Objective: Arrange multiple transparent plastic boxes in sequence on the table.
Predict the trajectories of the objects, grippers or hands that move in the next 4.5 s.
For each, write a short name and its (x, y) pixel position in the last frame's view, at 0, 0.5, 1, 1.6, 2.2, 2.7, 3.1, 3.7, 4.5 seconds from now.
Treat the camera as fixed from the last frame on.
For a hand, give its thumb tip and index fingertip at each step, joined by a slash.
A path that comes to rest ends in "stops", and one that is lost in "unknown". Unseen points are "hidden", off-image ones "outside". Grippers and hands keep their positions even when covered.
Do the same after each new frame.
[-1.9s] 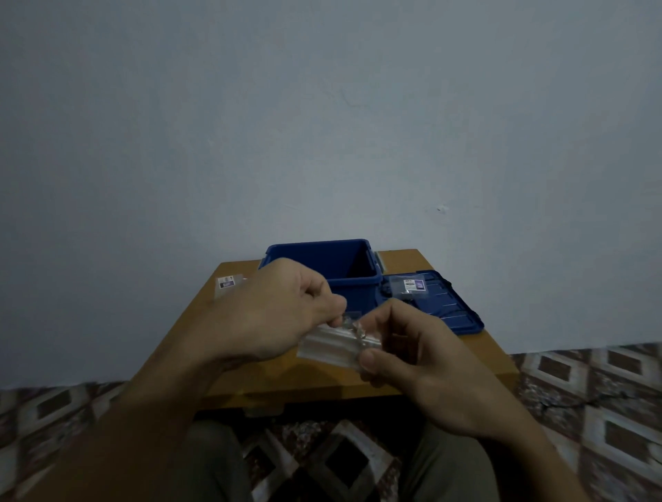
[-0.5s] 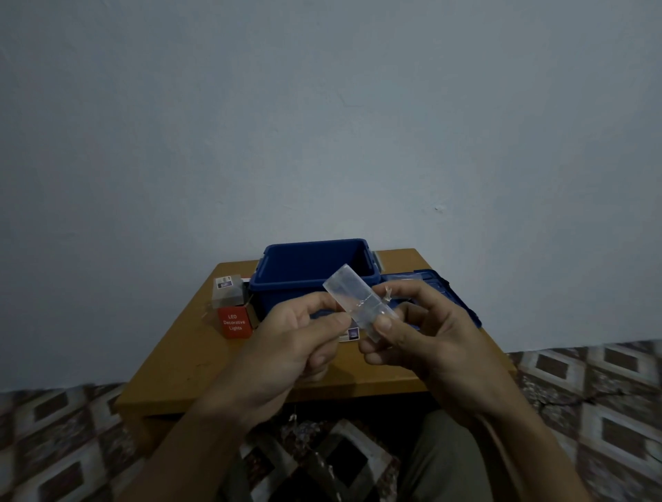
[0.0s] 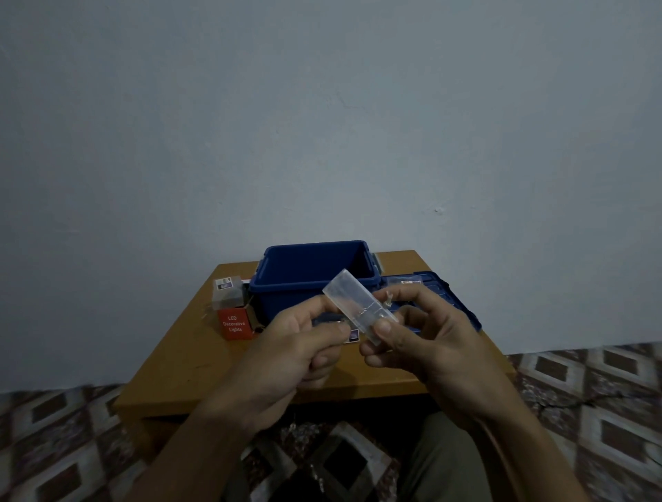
clear battery case with LED wire: (361, 306) (365, 299) (360, 312) (353, 366) (375, 299) (373, 294) (370, 295) (372, 300) (374, 294)
left hand: (349, 328)/(369, 308) (351, 329)/(365, 338) (339, 329)/(343, 348) (357, 310)/(339, 335) (362, 301)/(368, 314) (352, 293)/(364, 293) (353, 296)/(366, 323) (359, 308)/(382, 305) (360, 313)/(380, 290)
right hand: (376, 328)/(373, 303) (386, 315)/(379, 293) (377, 332)/(373, 311) (374, 370)/(369, 353) (391, 309)/(395, 297) (388, 313)/(383, 278) (391, 310)/(385, 280) (388, 324)/(385, 296) (396, 309)/(388, 289)

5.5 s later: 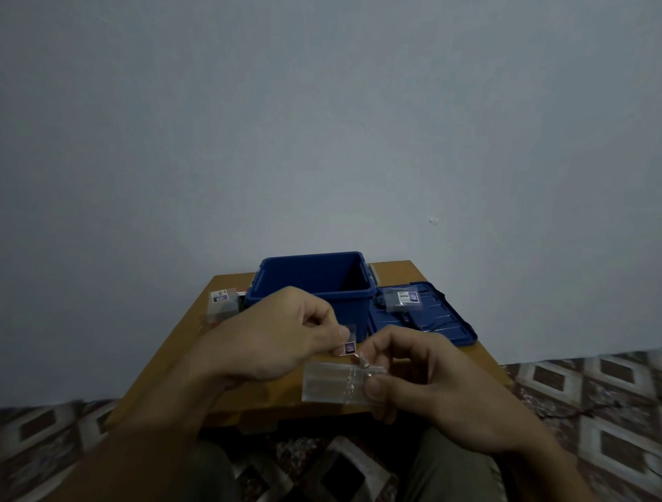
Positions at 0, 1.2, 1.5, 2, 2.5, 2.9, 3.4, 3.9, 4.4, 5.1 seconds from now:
clear battery case with LED wire: (343, 384) (359, 316) (359, 324) (359, 327) (363, 316) (367, 313) (348, 373) (354, 356) (360, 321) (365, 318)
left hand: (352, 325)/(343, 352) (341, 311)/(351, 321) (342, 320)/(357, 314) (344, 326)/(359, 329) (346, 323)/(359, 309) (343, 330)/(350, 346) (332, 334)/(328, 357) (341, 316)/(339, 345) (334, 322)/(340, 330) (347, 318)/(356, 322)
right hand: (366, 380)/(359, 365) (378, 329)/(374, 302) (375, 339)/(365, 307) (376, 342)/(373, 322) (382, 329)/(373, 306) (387, 325)/(378, 302) (377, 376)/(358, 356) (360, 365)/(355, 348) (370, 334)/(365, 317) (381, 327)/(375, 310)

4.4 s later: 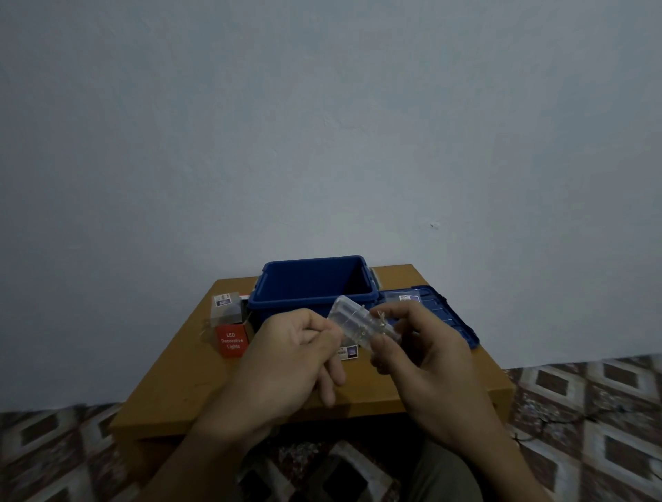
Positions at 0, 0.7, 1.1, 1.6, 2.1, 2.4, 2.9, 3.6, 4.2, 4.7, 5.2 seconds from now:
clear battery case with LED wire: (363, 325) (367, 322) (365, 325) (353, 329) (348, 328) (341, 344) (310, 368) (237, 336) (222, 314) (219, 312) (298, 346)
small clear labeled zip bag: (227, 308) (227, 308) (227, 308) (227, 308) (227, 308) (227, 308) (227, 308) (227, 308) (227, 299) (208, 308) (275, 359)
left hand: (337, 325)/(343, 333) (350, 322)/(358, 325) (349, 322)/(355, 315) (342, 323)/(345, 313) (346, 318)/(339, 327) (340, 326)/(332, 339) (286, 338)/(296, 360) (206, 285)/(215, 287) (216, 287)/(225, 286) (197, 293)/(202, 284) (255, 360)/(252, 346)
right hand: (373, 338)/(368, 321) (384, 331)/(378, 314) (384, 340)/(362, 325) (376, 329)/(369, 320) (346, 346)/(341, 318) (338, 351)/(336, 335) (310, 363)/(311, 364) (238, 332)/(240, 331) (225, 310)/(229, 303) (220, 306)/(222, 299) (301, 341)/(301, 337)

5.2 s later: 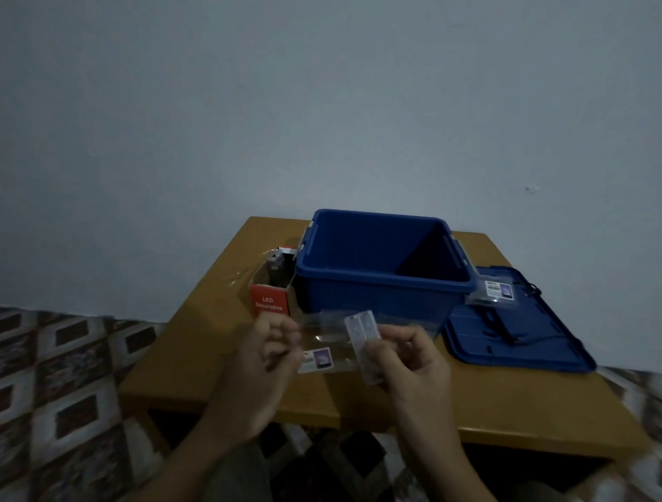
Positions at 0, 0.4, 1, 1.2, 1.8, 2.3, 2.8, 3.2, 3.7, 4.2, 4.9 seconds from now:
clear battery case with LED wire: (366, 347) (441, 373) (419, 326) (407, 328) (407, 333) (398, 348) (390, 357) (387, 366) (390, 371) (392, 371) (387, 365)
small clear labeled zip bag: (326, 348) (393, 370) (391, 374) (391, 374) (391, 370) (391, 369) (387, 365) (385, 369) (389, 372) (391, 371) (385, 365)
left hand: (303, 349)/(300, 331) (373, 368)/(384, 336) (369, 367)/(379, 336) (367, 370)/(377, 336) (367, 372)/(376, 338) (371, 368)/(374, 330) (370, 368)/(373, 330) (368, 369)/(379, 346) (375, 370)/(381, 362) (376, 366)/(379, 367) (361, 346)/(360, 338)
right hand: (371, 340)/(372, 335) (447, 367)/(448, 363) (431, 334)/(430, 322) (418, 337)/(418, 324) (417, 345)/(418, 326) (417, 362)/(413, 346) (399, 359)/(388, 348) (395, 362)/(384, 345) (402, 376)/(401, 375) (404, 379)/(409, 379) (416, 355)/(411, 350)

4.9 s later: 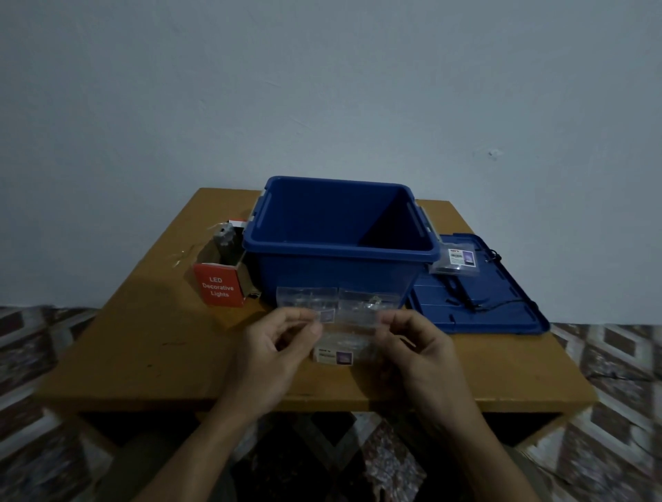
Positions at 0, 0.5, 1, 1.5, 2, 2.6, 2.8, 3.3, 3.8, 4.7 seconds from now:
clear battery case with LED wire: (348, 343) (348, 345) (351, 347) (351, 348) (348, 350) (338, 343) (318, 335) (307, 320) stops
small clear labeled zip bag: (346, 343) (347, 345) (351, 348) (350, 348) (347, 348) (337, 343) (317, 335) (308, 319) (307, 319) (321, 315)
left hand: (319, 325)/(319, 316) (314, 333)/(324, 311) (323, 340)/(332, 335) (324, 328)/(335, 333) (328, 324)/(338, 331) (312, 313)/(310, 333) (289, 319)/(291, 318) (284, 318)/(276, 310) (291, 321)/(276, 314) (164, 224)/(168, 224)
right hand: (378, 330)/(372, 326) (381, 342)/(377, 334) (380, 340)/(380, 351) (380, 336)/(380, 337) (374, 330)/(376, 341) (371, 328)/(364, 336) (347, 320)/(349, 334) (334, 324)/(337, 320) (335, 334)/(336, 323) (199, 211)/(204, 205)

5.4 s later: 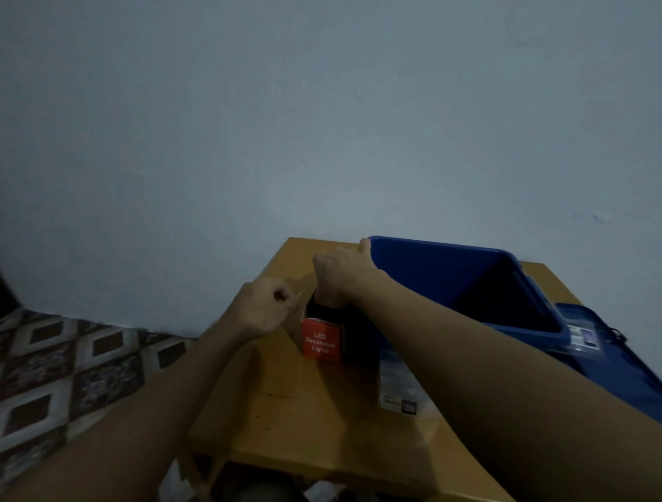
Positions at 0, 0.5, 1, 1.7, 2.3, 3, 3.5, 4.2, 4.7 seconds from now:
clear battery case with LED wire: hidden (321, 244) (405, 306) (649, 497) outside outside outside outside outside
left hand: (294, 296)/(296, 306) (287, 267)/(280, 288) (380, 354)/(387, 377) outside outside outside outside outside outside
right hand: (315, 287)/(321, 276) (302, 249)/(315, 222) (427, 324)/(428, 271) outside outside outside outside outside outside

